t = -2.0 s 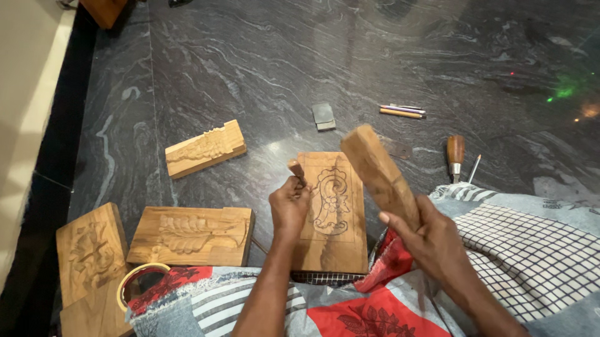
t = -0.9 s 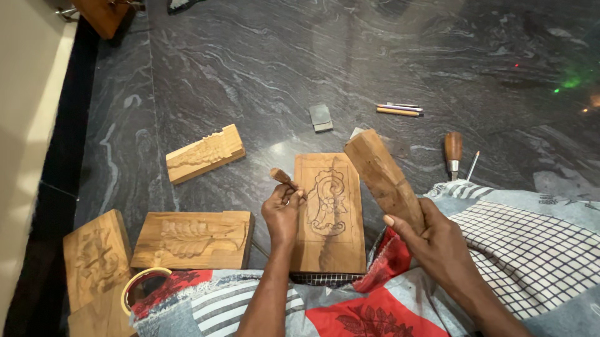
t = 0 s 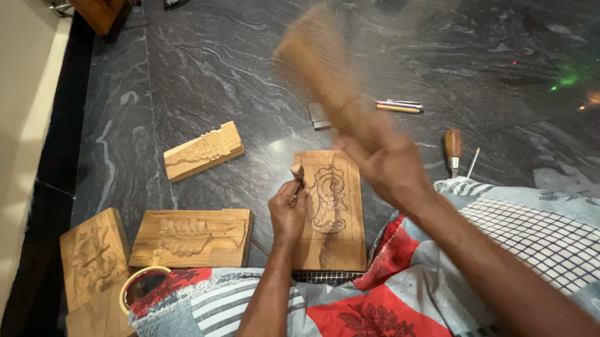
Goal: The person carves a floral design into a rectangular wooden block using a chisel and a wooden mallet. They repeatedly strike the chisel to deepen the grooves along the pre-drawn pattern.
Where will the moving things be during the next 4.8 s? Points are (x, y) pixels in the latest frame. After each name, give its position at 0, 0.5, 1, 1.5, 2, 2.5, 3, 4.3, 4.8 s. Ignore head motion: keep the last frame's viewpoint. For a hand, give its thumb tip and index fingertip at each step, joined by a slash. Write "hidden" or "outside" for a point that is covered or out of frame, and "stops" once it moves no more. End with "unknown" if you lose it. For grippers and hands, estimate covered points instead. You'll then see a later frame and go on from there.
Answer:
wooden block mallet: (330, 82) (397, 161) (387, 166) (386, 166) (329, 160) (390, 174) (383, 179) (379, 182) (341, 177)
slim wooden-handled chisel: (300, 177) (278, 174) (285, 173) (297, 175) (306, 179) (283, 176) (287, 177) (290, 177) (315, 188)
left hand: (305, 190)/(303, 183) (293, 182)/(293, 182) (300, 185)/(300, 184) (304, 187)/(304, 184) (306, 193)/(305, 192) (296, 187)/(299, 184) (298, 189)/(302, 186) (301, 188)/(303, 184) (312, 195)/(314, 192)
right hand: (333, 148)/(350, 135) (400, 198)/(407, 197) (391, 203)/(404, 201) (391, 204)/(404, 204) (348, 191)/(370, 177) (394, 211)/(402, 208) (388, 214)/(400, 212) (381, 216)/(397, 213) (368, 200)/(385, 194)

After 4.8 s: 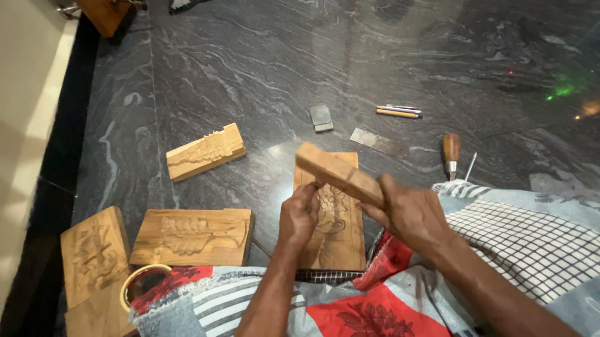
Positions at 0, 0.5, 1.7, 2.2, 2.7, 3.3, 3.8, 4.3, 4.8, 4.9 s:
wooden block mallet: (342, 175) (383, 156) (365, 147) (383, 170) (372, 176) (369, 178) (383, 113) (389, 174) (381, 178) (380, 178)
slim wooden-handled chisel: (316, 186) (285, 180) (301, 183) (270, 185) (283, 182) (283, 181) (302, 188) (273, 180) (288, 180) (289, 179)
left hand: (313, 193)/(315, 191) (298, 188)/(299, 187) (307, 193)/(306, 183) (288, 191)/(284, 186) (297, 193)/(298, 187) (298, 192)/(299, 187) (307, 196)/(307, 187) (290, 190)/(289, 187) (301, 192)/(300, 192) (302, 191)/(302, 192)
right hand: (369, 198)/(385, 193) (383, 196)/(401, 192) (365, 198)/(389, 186) (385, 210)/(400, 194) (376, 215)/(393, 212) (373, 216)/(392, 212) (372, 188)/(401, 178) (391, 215)/(405, 198) (385, 218)/(397, 202) (386, 219)/(397, 206)

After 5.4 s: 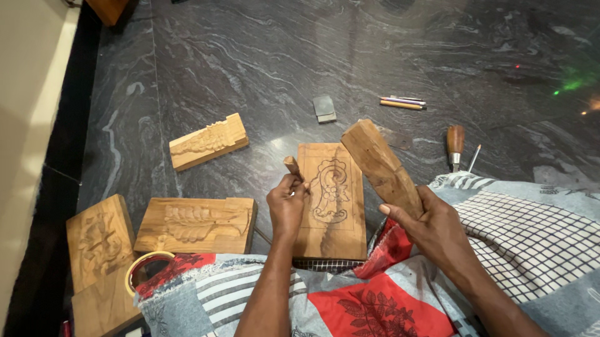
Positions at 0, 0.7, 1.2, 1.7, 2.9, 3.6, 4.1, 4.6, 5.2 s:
wooden block mallet: (382, 169) (339, 157) (394, 155) (385, 162) (393, 141) (415, 120) (348, 169) (390, 141) (394, 137)
slim wooden-handled chisel: (294, 169) (316, 173) (279, 170) (293, 172) (295, 173) (311, 180) (321, 181) (293, 174) (304, 176)
left hand: (306, 183)/(306, 182) (312, 185)/(315, 177) (292, 181)/(293, 176) (304, 184)/(307, 182) (304, 184)/(306, 183) (312, 191)/(315, 190) (313, 193)/(320, 179) (304, 187)/(306, 185) (311, 188)/(310, 184)
right hand: (385, 209)/(399, 196) (352, 171)/(366, 146) (394, 197)/(405, 188) (388, 201)/(401, 189) (390, 181)/(403, 177) (390, 177)/(416, 158) (378, 202)/(390, 175) (392, 189)/(415, 169) (390, 185)/(417, 171)

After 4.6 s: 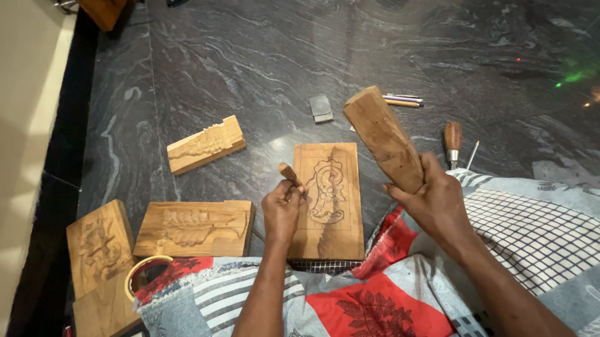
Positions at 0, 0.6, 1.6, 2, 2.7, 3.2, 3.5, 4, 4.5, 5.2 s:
wooden block mallet: (385, 140) (389, 136) (391, 137) (384, 142) (404, 124) (332, 173) (385, 142) (377, 145) (377, 146) (342, 173)
slim wooden-handled chisel: (291, 175) (301, 177) (291, 177) (294, 177) (301, 179) (305, 184) (273, 177) (290, 179) (294, 179) (313, 184)
left hand: (301, 188)/(304, 186) (308, 189)/(307, 185) (301, 191)/(301, 181) (304, 191)/(304, 184) (306, 193)/(305, 189) (308, 195)/(309, 188) (291, 186)/(293, 184) (302, 191)/(304, 191) (303, 192)/(306, 190) (310, 197)/(310, 194)
right hand: (388, 189)/(411, 167) (385, 185)/(413, 170) (393, 186)/(416, 168) (387, 190)/(411, 169) (387, 175)/(420, 156) (368, 200)/(375, 182) (387, 189)/(413, 171) (383, 193)/(405, 170) (382, 194)/(403, 172) (368, 207)/(380, 185)

